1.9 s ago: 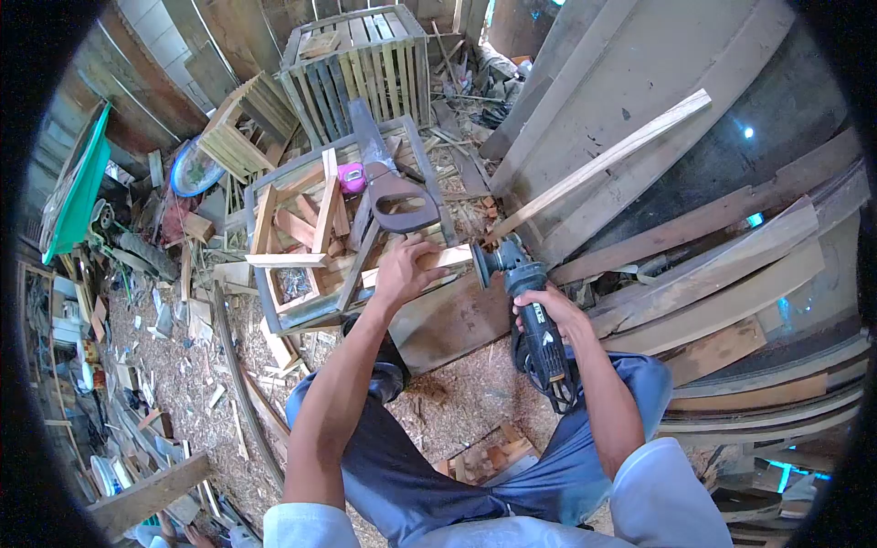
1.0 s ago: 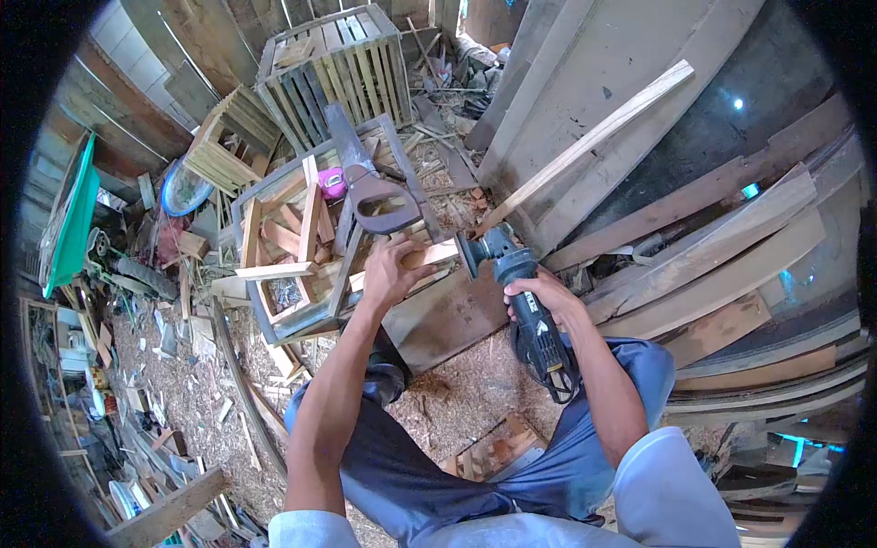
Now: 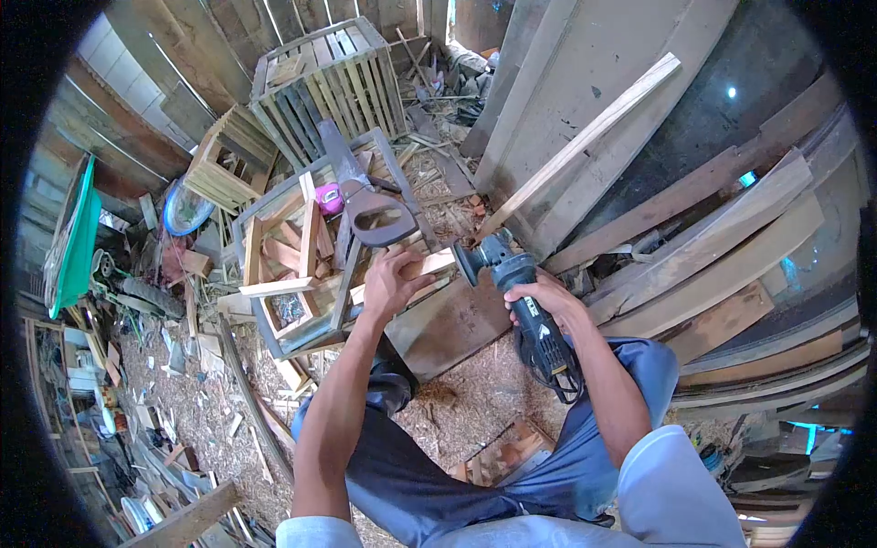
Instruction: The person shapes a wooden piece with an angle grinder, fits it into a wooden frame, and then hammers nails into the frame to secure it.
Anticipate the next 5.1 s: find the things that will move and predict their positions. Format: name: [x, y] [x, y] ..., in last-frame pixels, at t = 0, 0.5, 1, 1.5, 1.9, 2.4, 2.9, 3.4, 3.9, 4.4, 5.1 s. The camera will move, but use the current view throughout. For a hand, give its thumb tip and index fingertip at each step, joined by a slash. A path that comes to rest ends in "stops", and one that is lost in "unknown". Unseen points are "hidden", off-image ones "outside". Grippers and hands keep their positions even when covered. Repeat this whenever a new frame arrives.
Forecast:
black angle grinder: [526, 301] [525, 299] [524, 302] [522, 302] [521, 303] [521, 304] [522, 304] [525, 299] [542, 243] [534, 208] [536, 204]
left hand: [432, 280]/[418, 258] [431, 281]/[419, 260] [431, 283]/[418, 260] [431, 281]/[419, 260] [430, 280]/[418, 258] [431, 282]/[417, 259] [430, 282]/[416, 259] [428, 278]/[417, 254] [500, 303]/[490, 257] [506, 308]/[519, 254] [511, 309]/[520, 255]
right hand: [507, 294]/[510, 299] [505, 292]/[507, 294] [507, 299]/[508, 295] [506, 299]/[507, 292] [505, 299]/[508, 302] [505, 300]/[506, 297] [505, 299]/[506, 296] [507, 291]/[512, 291] [533, 200]/[536, 206] [519, 169]/[524, 177] [522, 169]/[530, 180]

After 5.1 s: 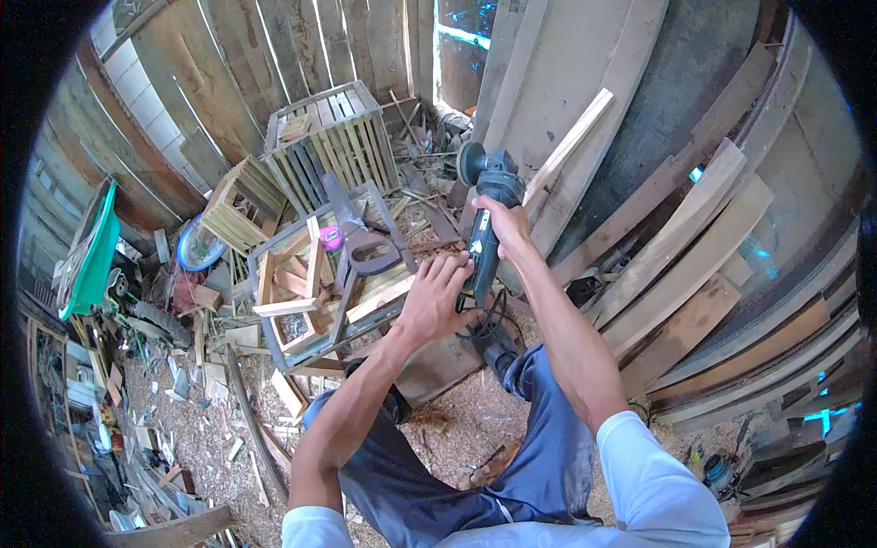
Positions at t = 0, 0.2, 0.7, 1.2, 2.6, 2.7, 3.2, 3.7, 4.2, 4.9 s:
black angle grinder: [486, 227] [489, 232] [492, 228] [486, 236] [521, 257] [518, 259] [504, 300] stops
left hand: [472, 312]/[472, 264] [474, 314]/[476, 268] [490, 306]/[478, 263] [493, 272]/[481, 259] [533, 303]/[508, 276] [526, 307]/[503, 279] [518, 331]/[501, 316] [510, 334]/[504, 325] [507, 324]/[500, 316] [490, 316]/[492, 316]
right hand: [476, 203]/[485, 212] [479, 205]/[488, 214] [481, 206]/[487, 215] [477, 210]/[477, 214] [506, 269]/[516, 258] [503, 272]/[512, 262] [498, 317]/[508, 307] [505, 331]/[515, 323] [503, 324]/[516, 310] [518, 327]/[524, 304]

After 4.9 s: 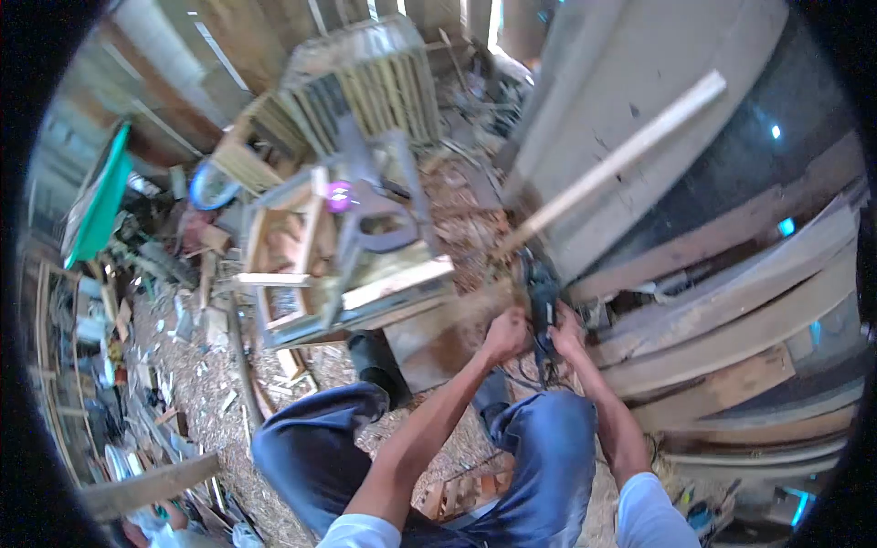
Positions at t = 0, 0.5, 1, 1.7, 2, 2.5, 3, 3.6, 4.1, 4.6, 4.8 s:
black angle grinder: [541, 304] [514, 340] stops
short pale wooden piece: [397, 282] [402, 278] [411, 271] [438, 249] [450, 286] [416, 276] [479, 274] [495, 266] [455, 259] [448, 273] [461, 267]
U-shaped wooden frame: [279, 252] [279, 252] [279, 252] [279, 252] [282, 247] [270, 242] [300, 273] [399, 272] [379, 282] [357, 292] [370, 297]
left hand: [520, 318]/[522, 315] [355, 302]/[357, 288] [345, 301]/[340, 303] [370, 318]/[382, 320] [308, 267]/[291, 256] [264, 264]/[254, 250] [204, 296]/[221, 295] [316, 276]/[329, 269] [304, 279]/[315, 254] [334, 303]/[321, 279] [248, 258]/[256, 244]
right hand: [549, 330]/[561, 304] [467, 276]/[468, 258] [456, 246]/[476, 255] [469, 212]/[465, 208] [439, 236]/[437, 225] [365, 264]/[381, 246] [456, 217]/[463, 203] [423, 241]/[438, 214] [387, 248]/[407, 228] [355, 276]/[376, 239] [386, 254]/[396, 228]

